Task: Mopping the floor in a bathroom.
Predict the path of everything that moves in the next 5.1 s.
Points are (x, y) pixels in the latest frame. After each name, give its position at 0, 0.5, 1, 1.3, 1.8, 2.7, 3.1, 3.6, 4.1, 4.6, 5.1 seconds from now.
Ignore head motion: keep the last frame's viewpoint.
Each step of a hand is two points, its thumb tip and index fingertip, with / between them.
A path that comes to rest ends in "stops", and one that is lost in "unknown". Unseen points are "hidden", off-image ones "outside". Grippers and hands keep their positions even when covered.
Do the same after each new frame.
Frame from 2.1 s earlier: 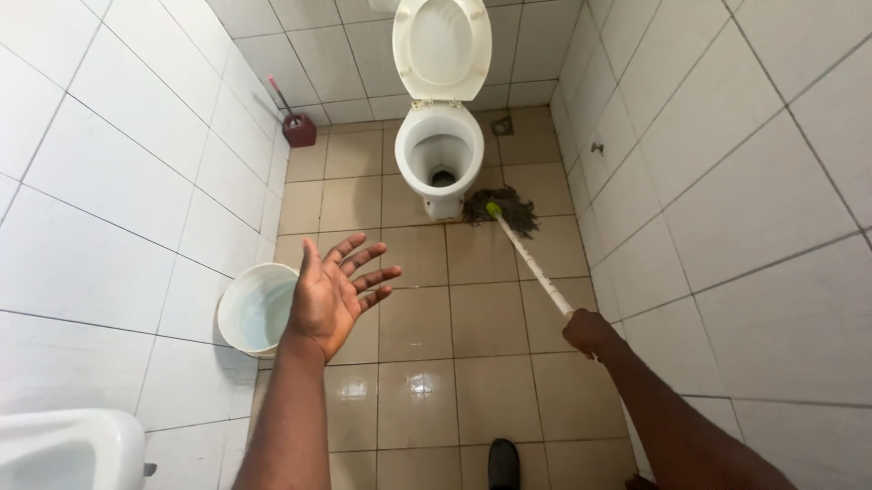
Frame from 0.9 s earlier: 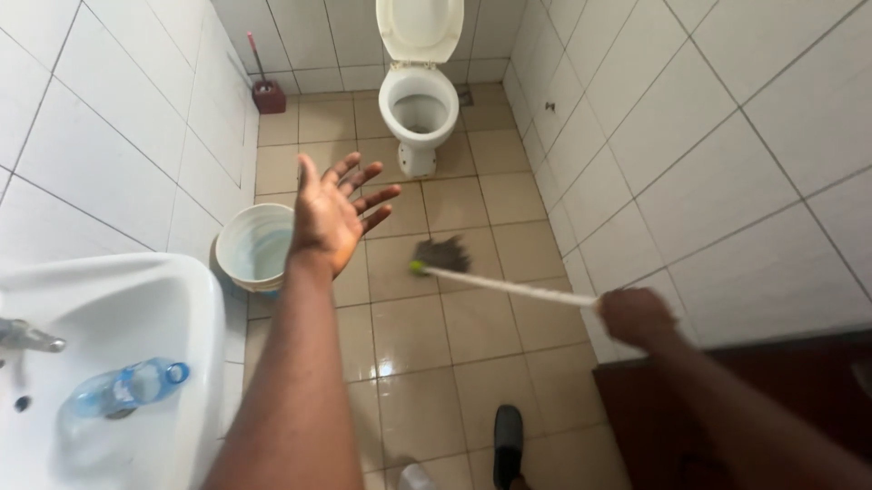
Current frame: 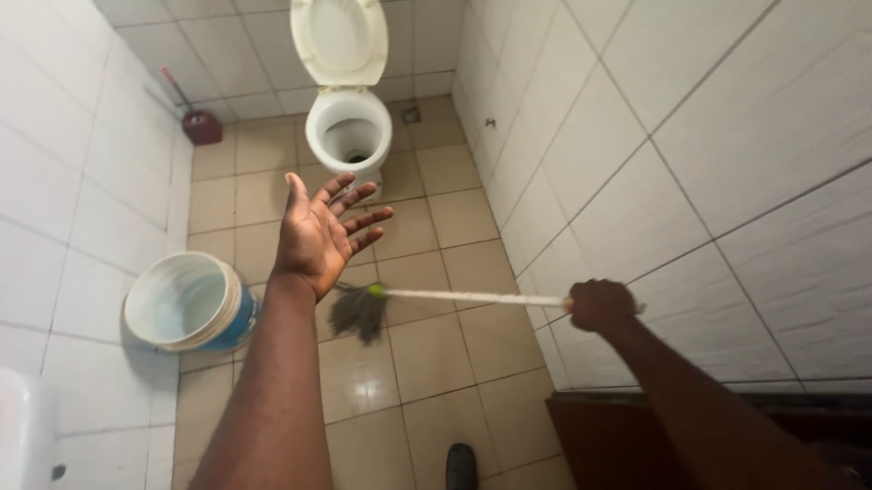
string mop with white handle: (466, 297) (538, 255) (507, 287) (448, 321) (364, 303) (313, 181) (311, 187) (342, 257) (394, 343) (429, 362) (494, 356)
left hand: (284, 171)/(354, 174) (295, 181)/(359, 185) (249, 221)/(324, 218) (126, 254)/(227, 246) outside/(112, 249) outside/(97, 163) outside/(96, 194) outside/(65, 207) (49, 269)/(166, 258) (208, 279)/(296, 270) (304, 293)/(368, 285)
right hand: (571, 312)/(581, 305) (604, 291)/(610, 290) (578, 329)/(581, 327) (516, 369)/(517, 367) (428, 343)/(432, 339) (368, 220)/(375, 216) (368, 233)/(373, 227) (406, 299)/(414, 291) (475, 395)/(485, 391) (503, 423)/(516, 425) (584, 397)/(594, 402)

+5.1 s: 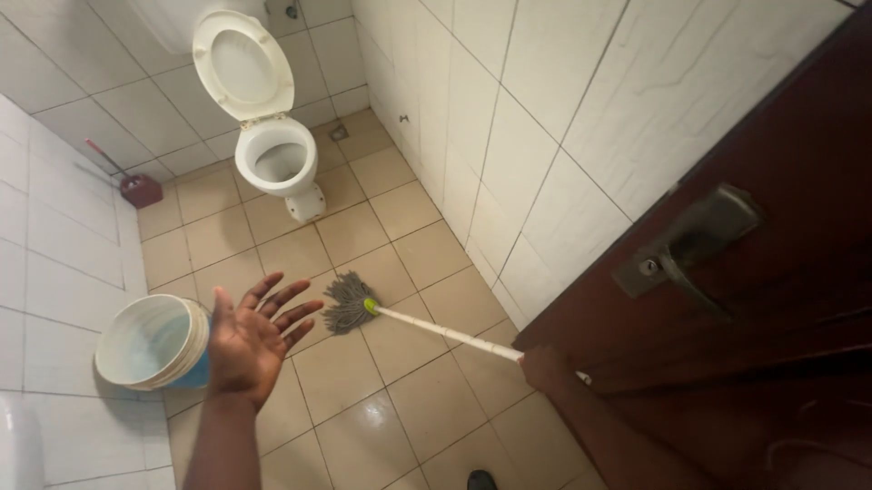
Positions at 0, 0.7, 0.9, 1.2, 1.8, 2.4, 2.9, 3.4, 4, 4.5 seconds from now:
string mop with white handle: (447, 332) (524, 339) (502, 361) (443, 404) (378, 440) (529, 361) (503, 393) outside (445, 438) (554, 380)
left hand: (211, 287)/(281, 276) (249, 322)/(316, 313) (247, 347)/(317, 334) (194, 400)/(270, 377) (162, 458)/(242, 425) (277, 374)/(334, 361) (285, 387)/(337, 375) (208, 461)/(266, 440) (236, 445)/(291, 424) (303, 410)/(350, 398)
right hand: (531, 346)/(543, 348) (591, 393)/(596, 398) (569, 415)/(574, 420) (518, 460)/(521, 460) (450, 473)/(464, 472) (607, 402)/(617, 406) (577, 433)/(594, 438) outside (545, 467)/(558, 460) (622, 439)/(626, 440)

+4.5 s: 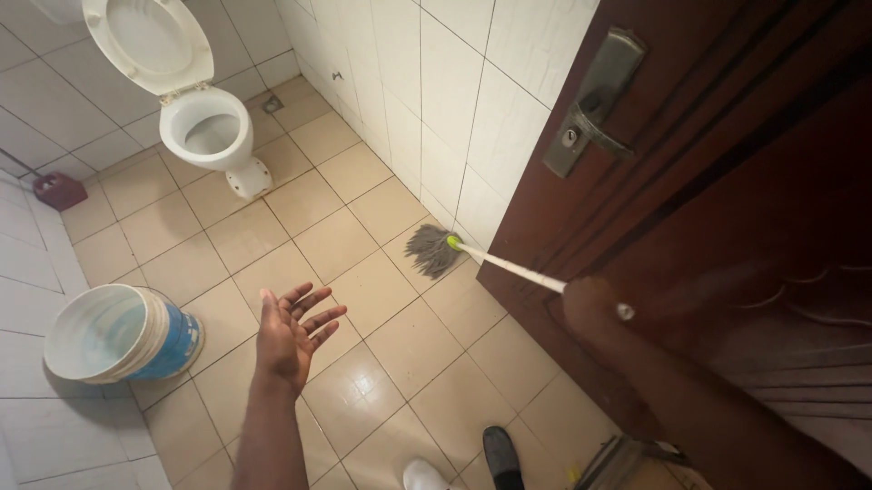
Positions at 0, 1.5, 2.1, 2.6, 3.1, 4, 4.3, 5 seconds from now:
string mop with white handle: (508, 265) (398, 357) (517, 263) (496, 281) (512, 302) outside (403, 461) (582, 370)
left hand: (262, 291)/(311, 286) (215, 354)/(271, 337) (330, 306)/(370, 295) (258, 442)/(310, 406) outside outside outside outside
right hand: (571, 300)/(575, 302) (489, 354)/(497, 352) (588, 290)/(591, 292) (559, 326)/(561, 322) (581, 339)/(585, 336) outside (495, 432)/(498, 428) (665, 423)/(665, 419)

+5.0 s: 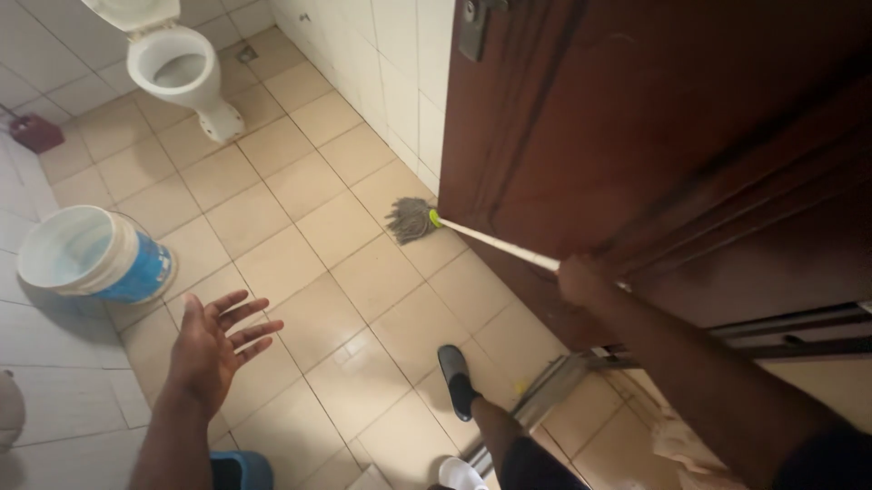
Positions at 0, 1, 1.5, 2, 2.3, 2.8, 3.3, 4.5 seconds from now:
string mop with white handle: (499, 244) (496, 290) (518, 305) (598, 350) (576, 376) (522, 298) (491, 226) (559, 314)
left hand: (189, 295)/(249, 295) (343, 307)/(383, 301) (397, 326)/(428, 316) (486, 348)/(506, 336) (515, 350)/(532, 342) (389, 324)/(416, 321) (323, 324)/(359, 323) (346, 451)/(391, 406)
right hand: (564, 282)/(567, 282) (592, 324)/(591, 321) (613, 349)/(617, 348) (693, 408)/(697, 410) (663, 438)/(661, 442) (587, 369)/(591, 377) (550, 276)/(560, 285) (636, 355)/(635, 351)

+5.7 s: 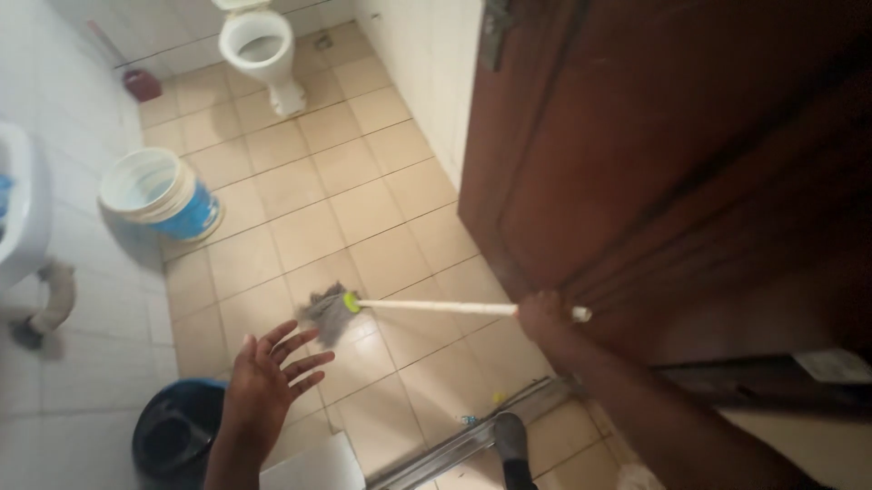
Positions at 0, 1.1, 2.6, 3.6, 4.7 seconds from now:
string mop with white handle: (439, 306) (409, 341) (553, 348) (347, 348) (439, 323)
left hand: (250, 333)/(298, 325) (207, 372)/(276, 354) (306, 359)/(357, 343) (195, 375)/(257, 356) (194, 331)/(254, 319)
right hand: (522, 318)/(531, 315) (477, 342)/(493, 338) (623, 369)/(632, 372) (426, 397)/(428, 391) (512, 296)/(509, 288)

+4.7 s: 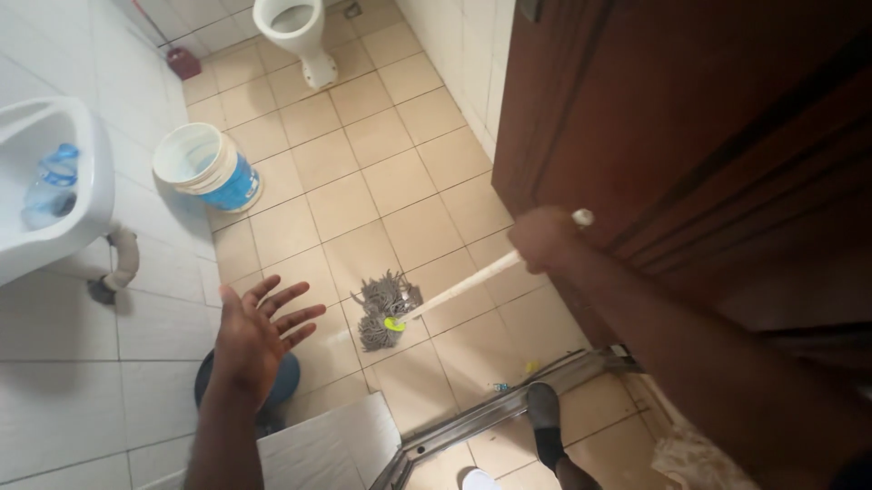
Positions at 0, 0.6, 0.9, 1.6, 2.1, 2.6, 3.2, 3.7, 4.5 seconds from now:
string mop with white handle: (461, 287) (362, 345) (411, 318) (583, 279) (548, 331) (510, 292) (471, 198) (487, 221) (544, 309)
left hand: (221, 283)/(278, 277) (187, 320)/(251, 311) (207, 304)/(267, 297) (259, 294)/(323, 285) (247, 295)/(320, 283) (215, 285)/(281, 276) (179, 242)/(246, 249) (214, 235)/(276, 244) (246, 216)/(326, 213)
right hand: (536, 260)/(533, 253) (434, 368)/(431, 362) (494, 310)/(494, 305) (658, 299)/(653, 297) (625, 358)/(623, 349) (570, 330)/(576, 327) (523, 233)/(525, 229) (547, 261)/(552, 261) (610, 359)/(601, 348)

